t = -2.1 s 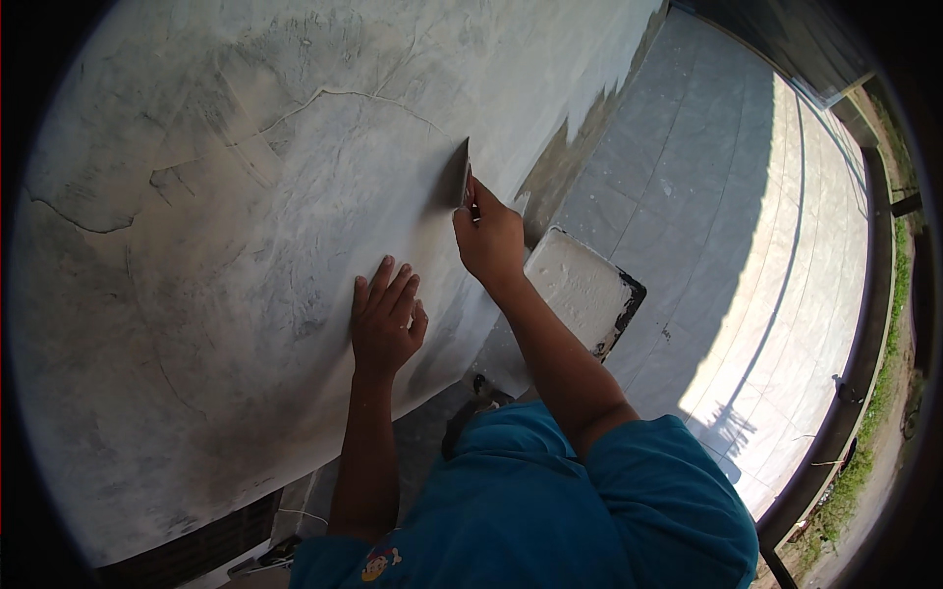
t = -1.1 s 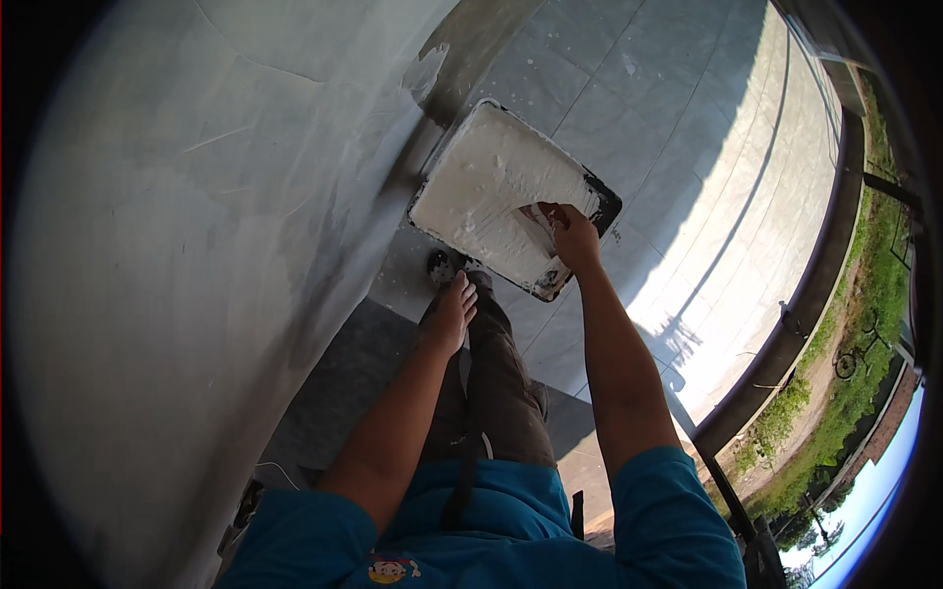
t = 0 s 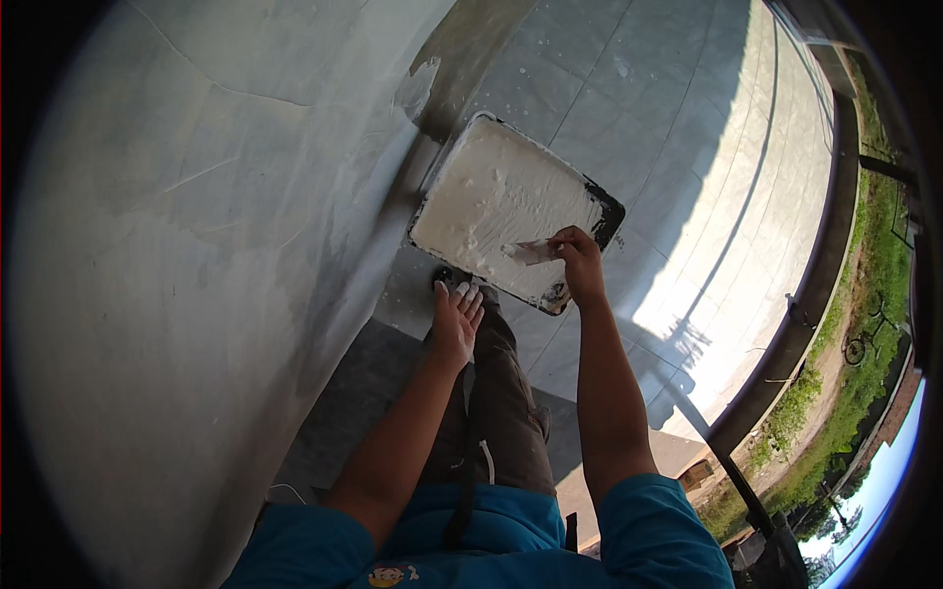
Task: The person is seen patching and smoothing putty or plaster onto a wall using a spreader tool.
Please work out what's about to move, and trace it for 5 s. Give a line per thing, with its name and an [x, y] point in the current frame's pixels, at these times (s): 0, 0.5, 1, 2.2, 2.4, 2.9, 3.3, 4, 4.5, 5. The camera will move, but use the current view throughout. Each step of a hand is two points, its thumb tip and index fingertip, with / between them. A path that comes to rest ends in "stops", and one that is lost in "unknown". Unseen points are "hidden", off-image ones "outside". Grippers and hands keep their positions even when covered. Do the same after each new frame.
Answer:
red putty spreader: [533, 252] [544, 240] [549, 240] [446, 78] [427, 30] [457, 20] [449, 47] [385, 99] [411, 169] [427, 125]
right hand: [555, 248]/[549, 243] [560, 255]/[563, 248] [559, 256]/[563, 252] [463, 97]/[454, 85] [434, 37]/[429, 46] [448, 51]/[442, 37] [452, 81]/[447, 70] [380, 115]/[384, 128] [421, 179]/[413, 179] [437, 144]/[428, 131]

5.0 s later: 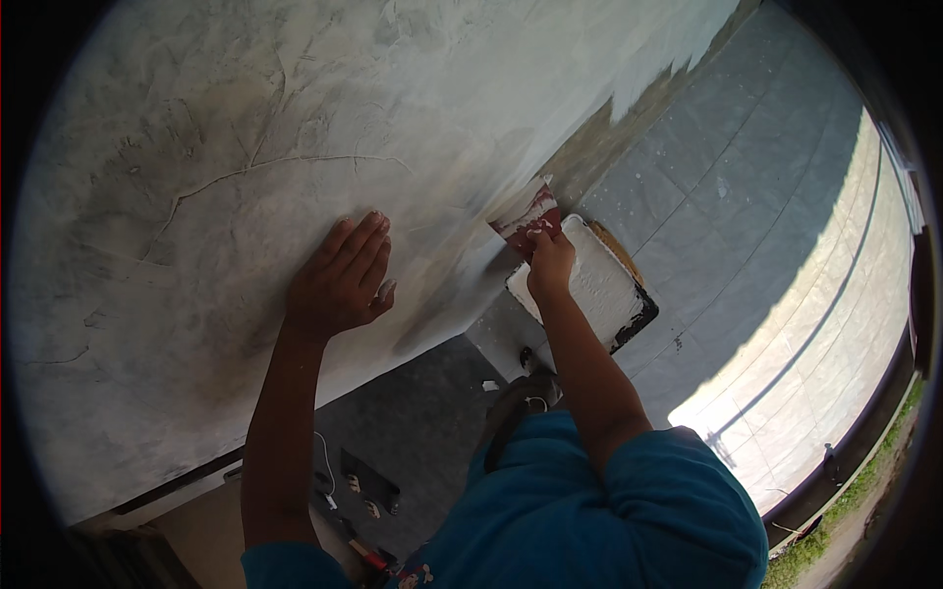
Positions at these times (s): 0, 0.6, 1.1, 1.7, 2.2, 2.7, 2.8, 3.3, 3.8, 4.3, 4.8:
red putty spreader: [529, 219] [461, 264] [433, 237] [583, 220] [525, 122] [522, 129] [490, 177] [505, 189] [524, 202] [540, 191] [547, 213]
left hand: [385, 277]/[381, 242] [379, 269]/[382, 240] [358, 315]/[369, 293] [382, 295]/[395, 270] [382, 290]/[390, 256] [379, 294]/[385, 257] [376, 297]/[380, 261] [382, 294]/[384, 256] [391, 295]/[391, 251] [412, 284]/[405, 239] [416, 289]/[408, 250]
right hand: [531, 233]/[529, 223] [468, 281]/[465, 266] [433, 245]/[427, 244] [591, 231]/[590, 222] [506, 142]/[512, 138] [504, 159]/[510, 137] [497, 205]/[496, 184] [517, 213]/[515, 202] [528, 218]/[527, 214] [543, 203]/[536, 200] [558, 233]/[553, 226]

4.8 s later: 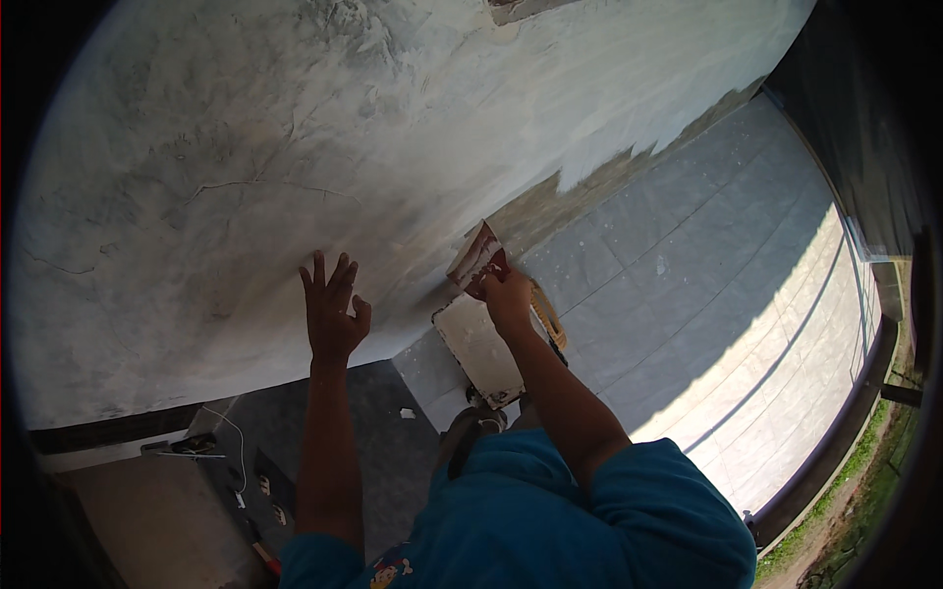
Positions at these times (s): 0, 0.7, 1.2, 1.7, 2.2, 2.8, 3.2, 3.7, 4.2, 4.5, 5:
red putty spreader: [479, 259] [526, 362] [494, 367] [488, 364] [491, 369] [498, 366] [509, 366] [502, 365] [523, 338] [560, 272] [556, 213]
left hand: [352, 298]/[354, 264] [455, 384]/[465, 392] [453, 375]/[474, 379] unknown
right hand: [484, 278]/[482, 271] [536, 362]/[541, 359] [505, 361]/[509, 357] [498, 359]/[504, 357] [508, 362]/[509, 358] [512, 361]/[516, 359] [522, 363]/[517, 357] [520, 362]/[522, 356] [533, 341]/[530, 338] [574, 286]/[570, 274] [569, 219]/[564, 213]

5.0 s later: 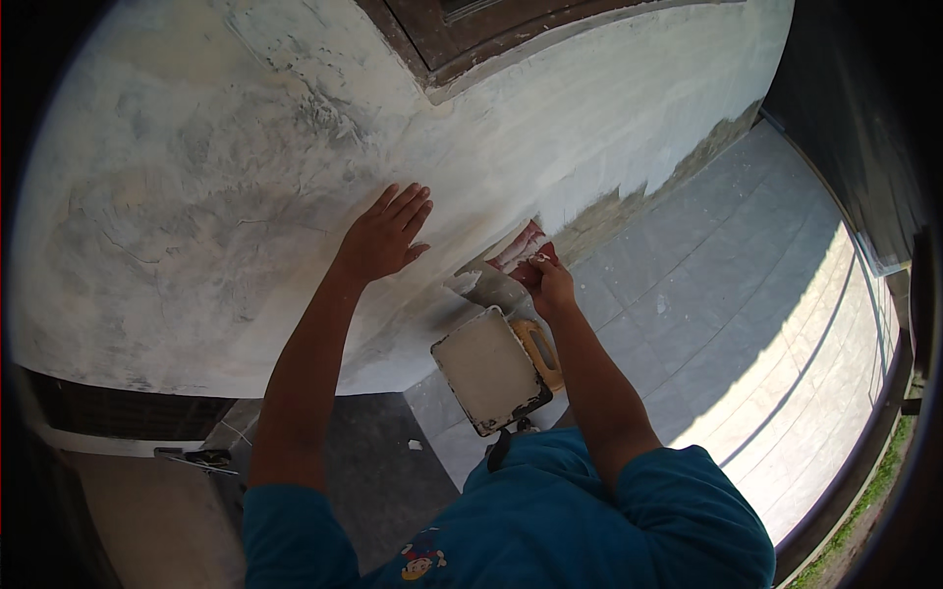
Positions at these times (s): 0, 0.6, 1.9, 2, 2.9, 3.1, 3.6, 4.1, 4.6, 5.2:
red putty spreader: [523, 253] [514, 218] [473, 258] [516, 256] [509, 241] [500, 210] [577, 207] [568, 204] [562, 187] [512, 209]
left hand: [425, 244]/[428, 205] [421, 188]/[441, 151] [418, 187]/[440, 149] [420, 184]/[442, 145] [420, 179]/[442, 140] [420, 181]/[443, 141] [414, 179]/[436, 143] [411, 181]/[430, 148] [408, 181]/[430, 149] [415, 194]/[435, 156]
right hand: [534, 258]/[531, 253] [513, 217]/[510, 217] [483, 277]/[484, 264] [514, 270]/[513, 262] [507, 244]/[502, 246] [492, 216]/[492, 222] [581, 212]/[578, 215] [560, 210]/[559, 213] [552, 199]/[554, 203] [513, 230]/[515, 216]

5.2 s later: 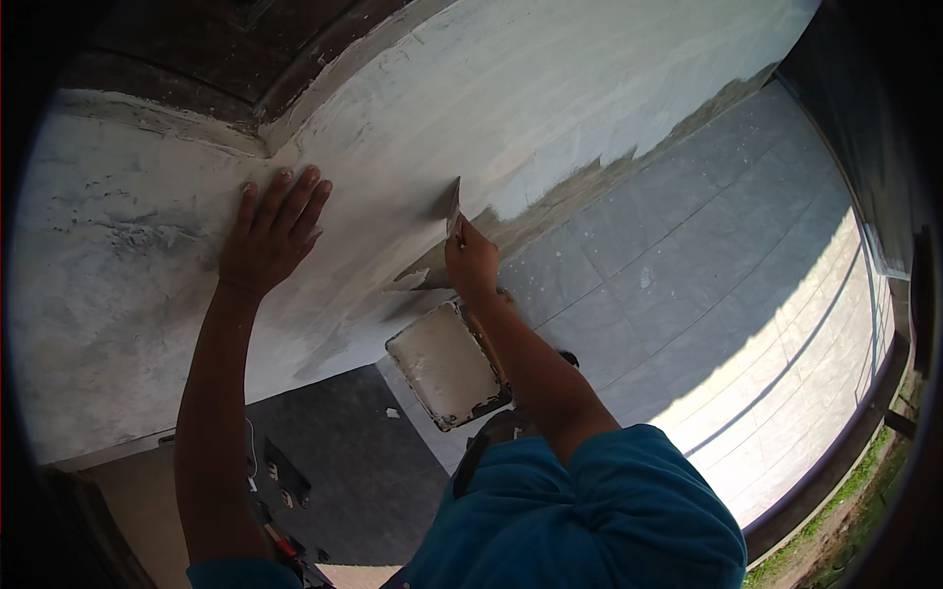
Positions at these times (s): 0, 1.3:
red putty spreader: [454, 208] [539, 162]
right hand: [455, 237]/[459, 216] [527, 185]/[536, 163]

